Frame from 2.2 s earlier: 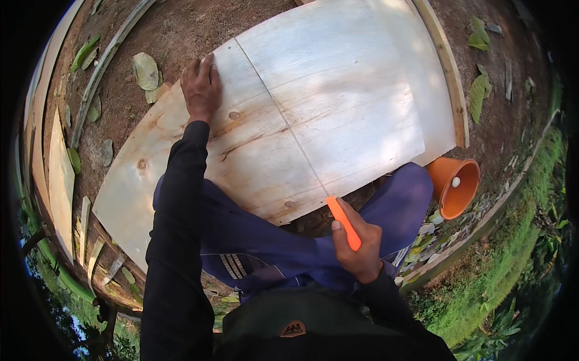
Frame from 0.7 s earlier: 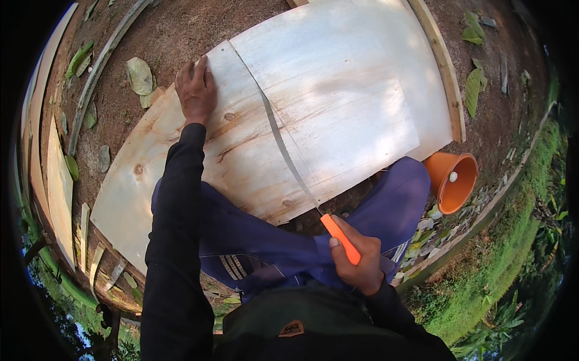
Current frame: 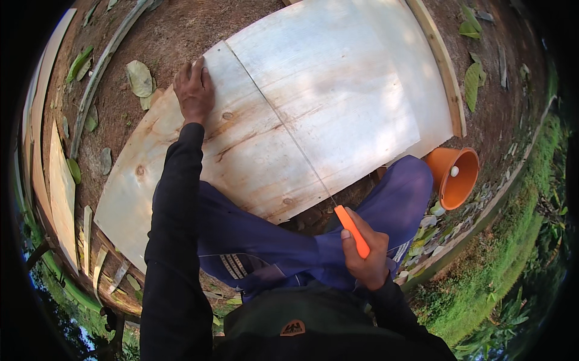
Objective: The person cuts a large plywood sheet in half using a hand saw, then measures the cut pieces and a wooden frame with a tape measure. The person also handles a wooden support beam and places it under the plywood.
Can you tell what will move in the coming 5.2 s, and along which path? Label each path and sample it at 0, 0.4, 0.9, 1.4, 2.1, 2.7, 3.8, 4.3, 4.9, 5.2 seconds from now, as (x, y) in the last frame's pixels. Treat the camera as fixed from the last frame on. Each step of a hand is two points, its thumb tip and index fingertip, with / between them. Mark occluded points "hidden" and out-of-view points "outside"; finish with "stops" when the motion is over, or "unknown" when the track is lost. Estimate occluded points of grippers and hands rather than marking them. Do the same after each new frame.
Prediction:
hand saw with orange handle: (326, 189) (319, 181) (300, 146) (310, 156) (188, 184) (200, 210) stops
large plywood panel: (262, 131) (262, 131) (262, 131) (262, 131) (262, 131) (238, 141) (195, 131) (201, 127) (137, 119) (95, 119)
wooden support beam: (157, 96) (157, 96) (157, 96) (157, 96) (157, 96) (157, 96) (157, 96) (284, 173) (238, 169) (228, 164)
left hand: (204, 70)/(202, 57) (204, 70)/(201, 57) (204, 69)/(201, 56) (196, 66)/(193, 54) (203, 260)/(197, 260) (194, 260)/(202, 246) (164, 246)/(167, 233) (134, 271)/(133, 255) (103, 266)/(95, 247) (96, 274)/(83, 248)
right hand: (339, 223)/(342, 197) (335, 213)/(337, 188) (320, 181)/(321, 158) (312, 208)/(321, 173) (401, 166)/(394, 156) (386, 144)/(384, 153) (326, 131)/(322, 123) (296, 201)/(309, 179) (265, 229)/(274, 201) (262, 236)/(270, 207)

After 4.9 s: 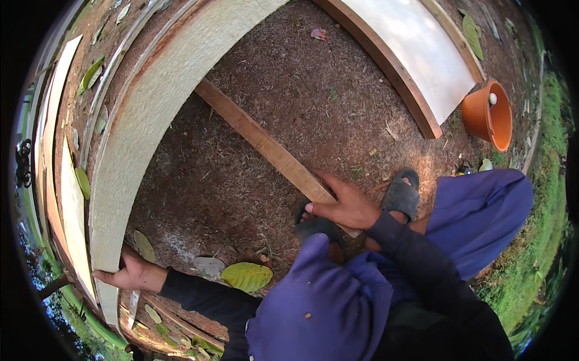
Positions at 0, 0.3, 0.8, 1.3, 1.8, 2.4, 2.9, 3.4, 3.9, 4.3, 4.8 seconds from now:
hand saw with orange handle: (231, 7) (231, 7) (231, 7) (231, 7) (231, 7) (231, 7) (231, 7) outside outside outside outside
large plywood panel: (149, 99) (104, 89) (101, 96) (90, 105) (241, 97) (246, 107) (250, 102) (237, 85) stops
wooden support beam: (267, 146) (254, 140) (258, 125) (238, 106) (167, 25) stops
left hand: (95, 270)/(90, 248) (81, 273)/(72, 241) (74, 269)/(65, 240) (68, 273)/(57, 241) (149, 270)/(138, 246) (188, 246)/(188, 227) (186, 234)/(194, 221) (205, 157)/(184, 155) (280, 96)/(240, 78) (261, 94)/(240, 75) (275, 95)/(244, 85)
right hand: (312, 205)/(317, 171) (308, 217)/(313, 178) (326, 203)/(325, 169) (279, 162)/(296, 151) (331, 137)/(326, 136) (349, 118)/(346, 118) (356, 122)/(362, 120) outside outside (382, 124)/(377, 92) (377, 129)/(372, 93)

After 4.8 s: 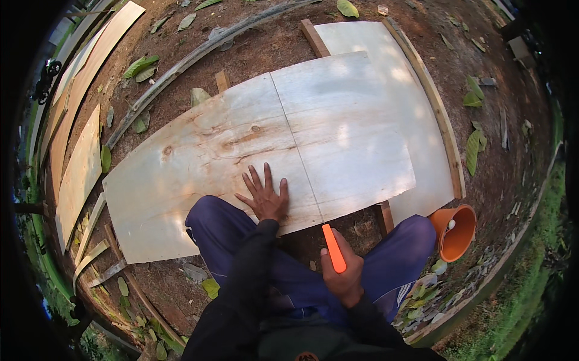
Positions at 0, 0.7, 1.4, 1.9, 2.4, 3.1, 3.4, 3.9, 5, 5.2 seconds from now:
hand saw with orange handle: (320, 213) (319, 212) (317, 205) (307, 174) (318, 205) (322, 211) (318, 207) (318, 204) (317, 206) (315, 194)
right hand: (325, 247)/(333, 226) (320, 240)/(328, 218) (319, 233)/(327, 211) (313, 213)/(318, 193) (321, 233)/(329, 213) (325, 237)/(331, 216) (324, 233)/(331, 214) (322, 225)/(328, 207) (320, 228)/(325, 210) (320, 223)/(326, 204)

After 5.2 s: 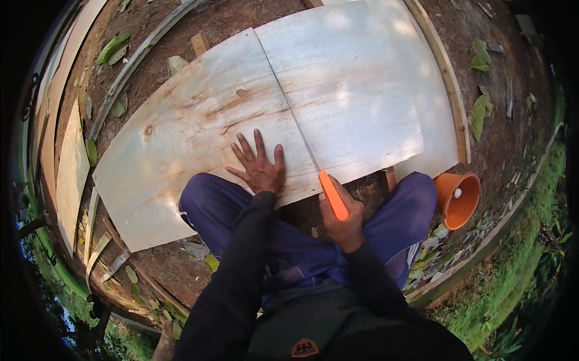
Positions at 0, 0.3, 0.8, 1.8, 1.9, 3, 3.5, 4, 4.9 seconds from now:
hand saw with orange handle: (316, 164) (312, 144) (327, 188) (312, 146) (320, 173) (325, 187) (319, 168) (319, 169) (329, 188)
right hand: (323, 197)/(329, 175) (320, 184)/(327, 163) (333, 212)/(339, 190) (322, 186)/(327, 165) (327, 200)/(332, 179) (331, 215)/(337, 194) (326, 199)/(331, 179) (327, 205)/(333, 185) (335, 215)/(341, 193)

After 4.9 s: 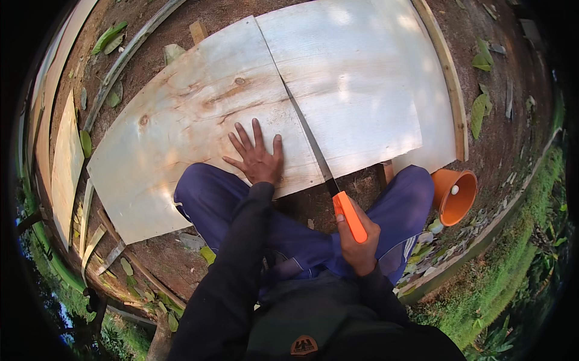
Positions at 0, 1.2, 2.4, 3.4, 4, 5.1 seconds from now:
hand saw with orange handle: (329, 180) (320, 162) (326, 174) (330, 184) (334, 201) (332, 193)
right hand: (335, 207)/(341, 186) (329, 201)/(333, 181) (334, 216)/(341, 195) (335, 214)/(341, 193) (342, 235)/(347, 216) (340, 224)/(347, 203)

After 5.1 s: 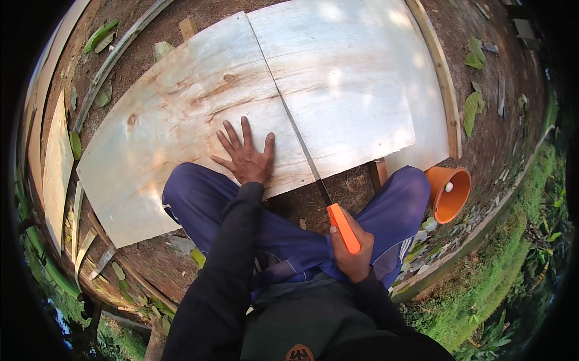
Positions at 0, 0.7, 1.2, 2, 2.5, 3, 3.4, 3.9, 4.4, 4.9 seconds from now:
hand saw with orange handle: (324, 191) (313, 171) (325, 196) (306, 135) (296, 115) (306, 128) (327, 155) (311, 126) (314, 138) (337, 177)
large plywood panel: (242, 108) (242, 108) (242, 108) (242, 108) (235, 102) (233, 94) (238, 91) stops
right hand: (333, 224)/(340, 202) (321, 203)/(325, 182) (333, 233)/(340, 211) (315, 168)/(318, 170) (303, 149)/(311, 156) (314, 160)/(320, 139) (339, 191)/(342, 169) (322, 163)/(324, 143) (323, 174)/(328, 149) (349, 214)/(354, 191)

